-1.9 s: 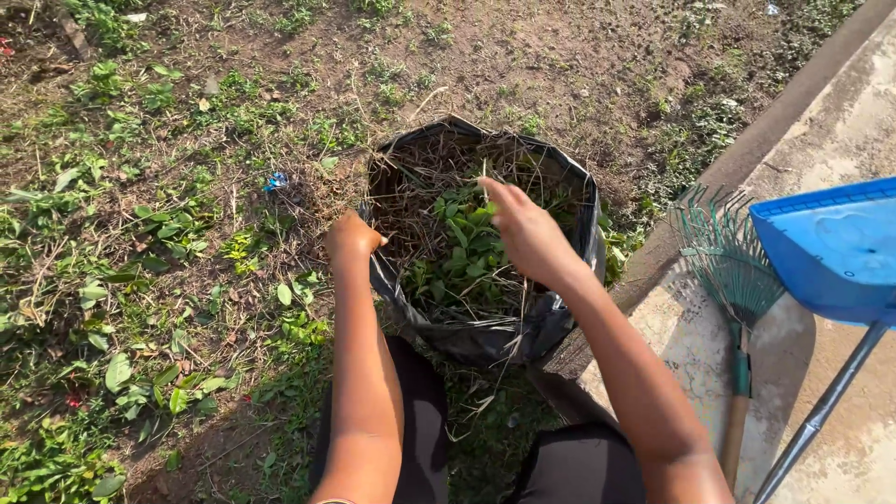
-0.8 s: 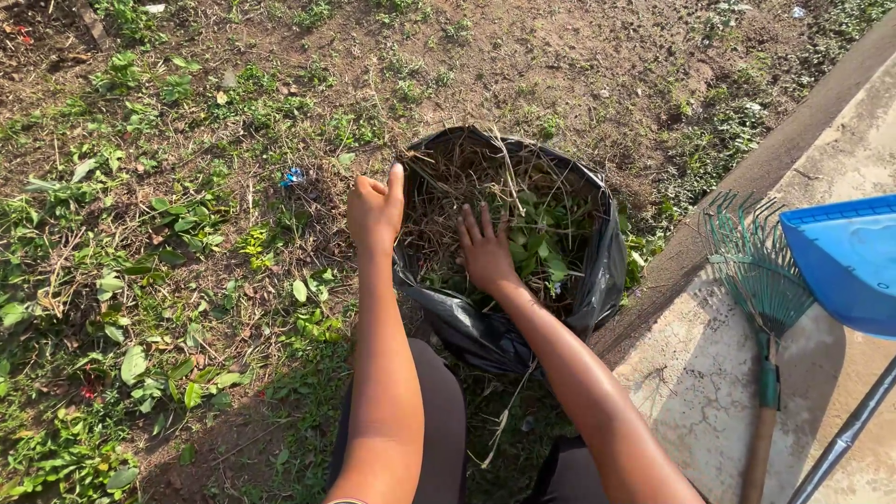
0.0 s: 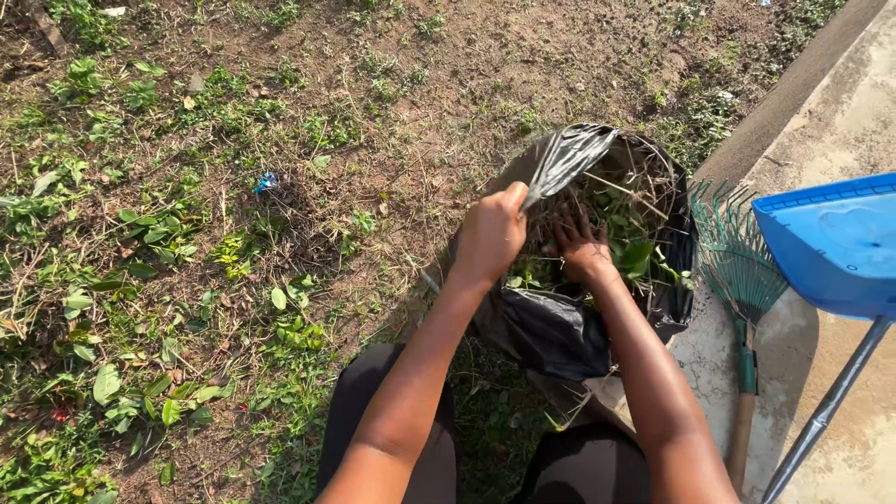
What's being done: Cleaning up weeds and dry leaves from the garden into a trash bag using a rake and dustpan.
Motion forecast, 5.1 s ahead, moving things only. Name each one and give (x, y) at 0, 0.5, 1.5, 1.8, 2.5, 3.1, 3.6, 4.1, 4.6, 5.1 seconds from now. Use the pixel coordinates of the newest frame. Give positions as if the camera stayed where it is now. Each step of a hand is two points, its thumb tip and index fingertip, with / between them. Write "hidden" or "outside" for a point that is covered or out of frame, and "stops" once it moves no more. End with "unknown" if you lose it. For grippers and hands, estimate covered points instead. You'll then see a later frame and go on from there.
black trash bag of weeds: (574, 252) (529, 261) (768, 465) stops
blue long-handled dustpan: (834, 255) (834, 255) (834, 255) (834, 255) (815, 296) outside (890, 262) outside (670, 212) (426, 234)
green rake with wooden handle: (745, 305) (745, 305) (745, 305) (745, 305) (745, 305) (745, 305) (754, 418) (780, 418) (766, 391) (624, 297)
left hand: (516, 205)/(514, 199) (487, 200)/(485, 186) (467, 207)/(428, 165) (567, 242)/(553, 200) outside/(798, 496) (828, 491)/(791, 456) (781, 450)/(767, 440) (724, 425)/(713, 405) (579, 425)/(562, 418) (452, 440)/(435, 436)
right hand: (543, 250)/(551, 219) (513, 265)/(522, 222) (511, 317)/(501, 253) (617, 346)/(631, 311) (769, 461)/(780, 456) (840, 447)/(832, 425) (699, 488)/(720, 502) outside (742, 492)/(757, 495) (658, 388)/(663, 381)

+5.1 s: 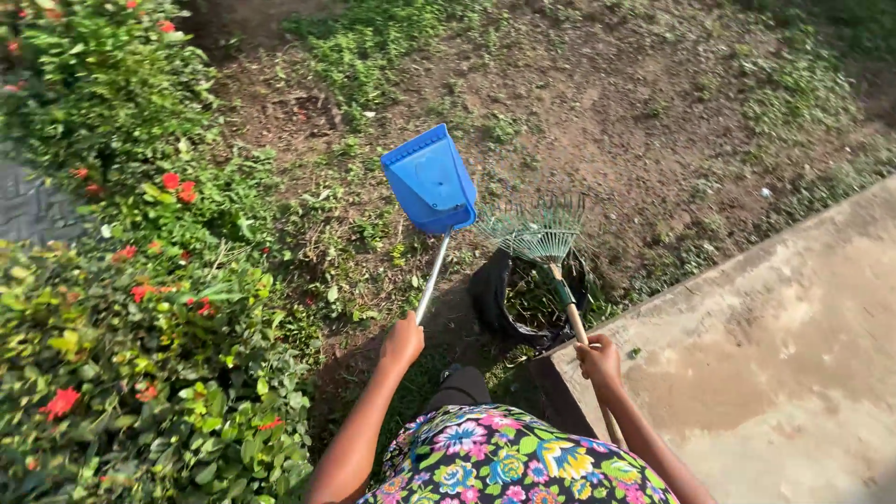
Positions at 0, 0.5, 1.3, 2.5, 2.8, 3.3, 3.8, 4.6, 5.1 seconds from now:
blue long-handled dustpan: (430, 182) (247, 137) (102, 106) (39, 141) (80, 194) (120, 175) (134, 141) (208, 118) (230, 109)
green rake with wooden handle: (552, 260) (404, 190) (304, 146) (215, 115) (184, 88) (160, 76) (196, 93) (194, 58) (138, 13)
left hand: (419, 327)/(410, 322) (309, 271)/(304, 276) (208, 248)/(198, 251) (159, 250)/(155, 252) (151, 260)/(156, 258) (158, 243)/(161, 239) (169, 215)/(171, 211) (240, 180)/(241, 181) (262, 185)/(266, 187)
right hand: (576, 346)/(583, 345) (448, 236)/(442, 231) (307, 129)/(305, 133) (225, 81)/(227, 88) (193, 44)/(190, 61) (169, 51)/(171, 60) (222, 77)/(225, 75) (222, 52)/(232, 53) (202, 31)/(203, 30)

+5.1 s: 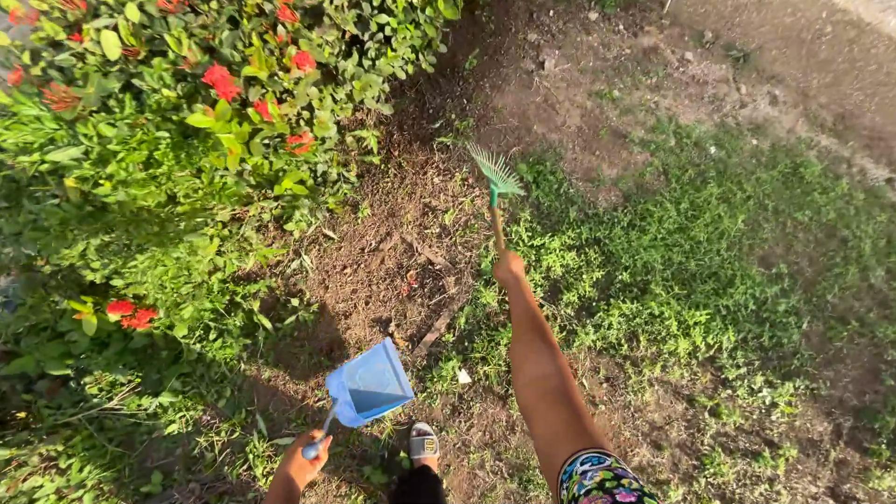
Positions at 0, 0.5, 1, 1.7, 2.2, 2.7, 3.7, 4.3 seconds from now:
blue long-handled dustpan: (370, 385) (329, 403) (346, 412) (333, 403) (337, 420) (343, 416) (344, 424) (346, 428)
green rake with wooden handle: (494, 189) (467, 266) (413, 358) (451, 288) (431, 339) (424, 311) (391, 341) (463, 276)
pile of dry leaves and weeds: (406, 273) (406, 273) (406, 273) (406, 273) (385, 293) (377, 310) (382, 307) (402, 312)
left hand: (317, 429)/(324, 428) (299, 465)/(303, 467) (308, 461)/(312, 463) (299, 462)/(300, 463) (306, 469)/(304, 469) (309, 477)/(310, 476) (319, 486)/(322, 489) (323, 485)/(325, 488)
right hand: (498, 265)/(503, 261) (474, 349)/(474, 338) (415, 451)/(421, 429) (458, 358)/(469, 347) (428, 430)/(436, 406) (437, 390)/(441, 383) (432, 423)/(429, 415) (478, 348)/(480, 334)

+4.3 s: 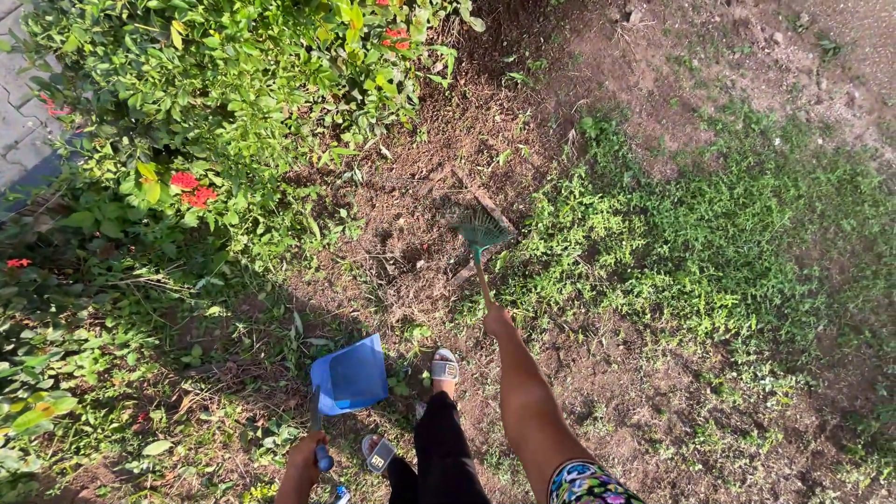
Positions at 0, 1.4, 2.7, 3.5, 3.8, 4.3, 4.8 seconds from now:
blue long-handled dustpan: (349, 377) (351, 385) (337, 419) (326, 457) (332, 479) (351, 473) (345, 463)
green rake with wooden handle: (476, 244) (419, 269) (377, 335) (418, 300) (366, 339) (301, 381) (298, 298)
pile of dry leaves and weeds: (413, 273) (389, 273) (339, 314) (367, 335) (336, 361) (282, 399) (277, 372)
left hand: (323, 427)/(325, 430) (331, 440)/(333, 442) (333, 471)/(336, 469) outside outside outside (365, 497)/(367, 496)
right hand: (484, 314)/(486, 302) (430, 351)/(432, 335) (443, 402)/(433, 381) (441, 349)/(444, 346) (386, 393)/(388, 387) (391, 387)/(390, 392) (388, 320)/(384, 318)

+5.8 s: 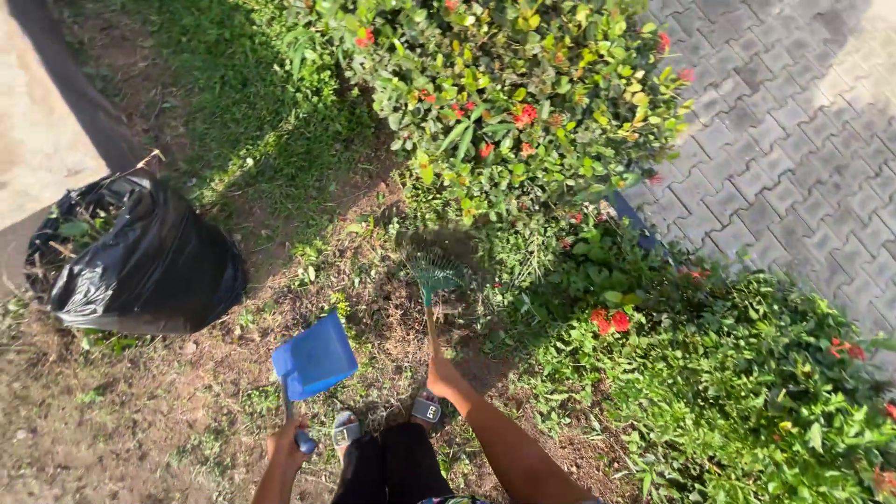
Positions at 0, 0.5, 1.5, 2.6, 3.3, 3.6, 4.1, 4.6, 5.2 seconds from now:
blue long-handled dustpan: (314, 358) (306, 400) (279, 401) (253, 460) (187, 481) (176, 495) outside outside (184, 486)
green rake with wooden handle: (430, 283) (421, 259) (373, 287) (315, 326) (309, 317) (204, 376) (216, 392) (327, 308) (246, 440)
pile of dry leaves and weeds: (406, 287) (390, 288) (370, 312) (346, 301) (346, 301) (346, 301) (346, 301) (360, 294) (378, 295)
left hand: (300, 415)/(302, 418) (293, 451)/(293, 449) (269, 449)/(273, 449) (258, 499)/(258, 500) outside outside outside outside outside
right hand: (436, 371)/(436, 350) (445, 353)/(450, 330) (437, 368)/(432, 341) (398, 335)/(412, 338) (421, 350)/(428, 346) (317, 386)/(323, 379) (296, 361)/(314, 358) (399, 306)/(404, 299) (326, 428)/(334, 424)

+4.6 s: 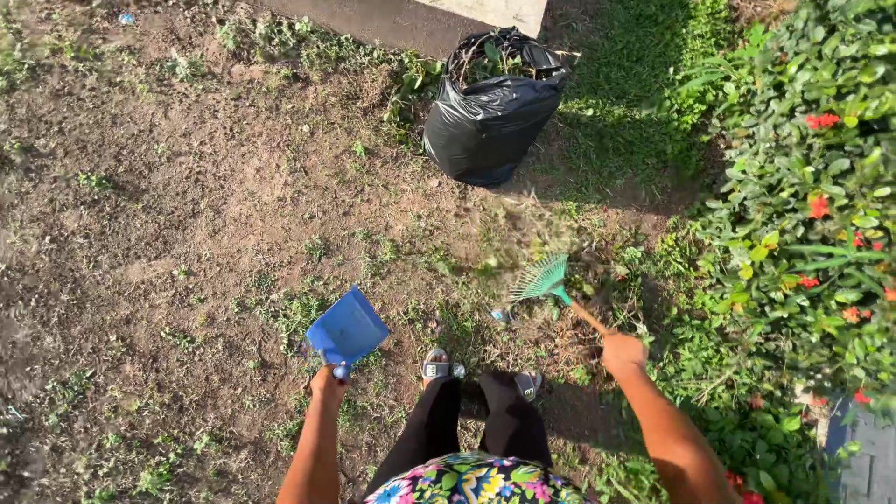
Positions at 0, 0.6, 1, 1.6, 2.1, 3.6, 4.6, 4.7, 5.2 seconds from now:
blue long-handled dustpan: (347, 328) (353, 286) (367, 323) (397, 338) (444, 294) (477, 289) (462, 308) (462, 309) (471, 298)
green rake with wooden handle: (552, 283) (410, 302) (445, 321) (571, 310) (569, 341) (570, 314) (554, 293) (557, 306) (605, 326)
pile of dry leaves and weeds: (588, 301) (582, 309) (582, 309) (580, 311) (581, 291) (576, 301) (605, 329) (605, 329) (581, 316)
left hand: (334, 360)/(333, 359) (340, 340)/(340, 340) (357, 374)/(357, 373) (376, 362)/(379, 363) (419, 323)/(418, 323) (464, 303)/(460, 307) (441, 326)/(440, 330) (440, 326)/(440, 329) (455, 323)/(452, 329)
right hand: (609, 343)/(614, 341) (461, 354)/(466, 357) (516, 367)/(520, 364) (694, 385)/(680, 357) (649, 493)/(652, 472) (556, 406)/(565, 399) (565, 394)/(573, 392) (581, 408)/(591, 403) (610, 464)/(620, 445)

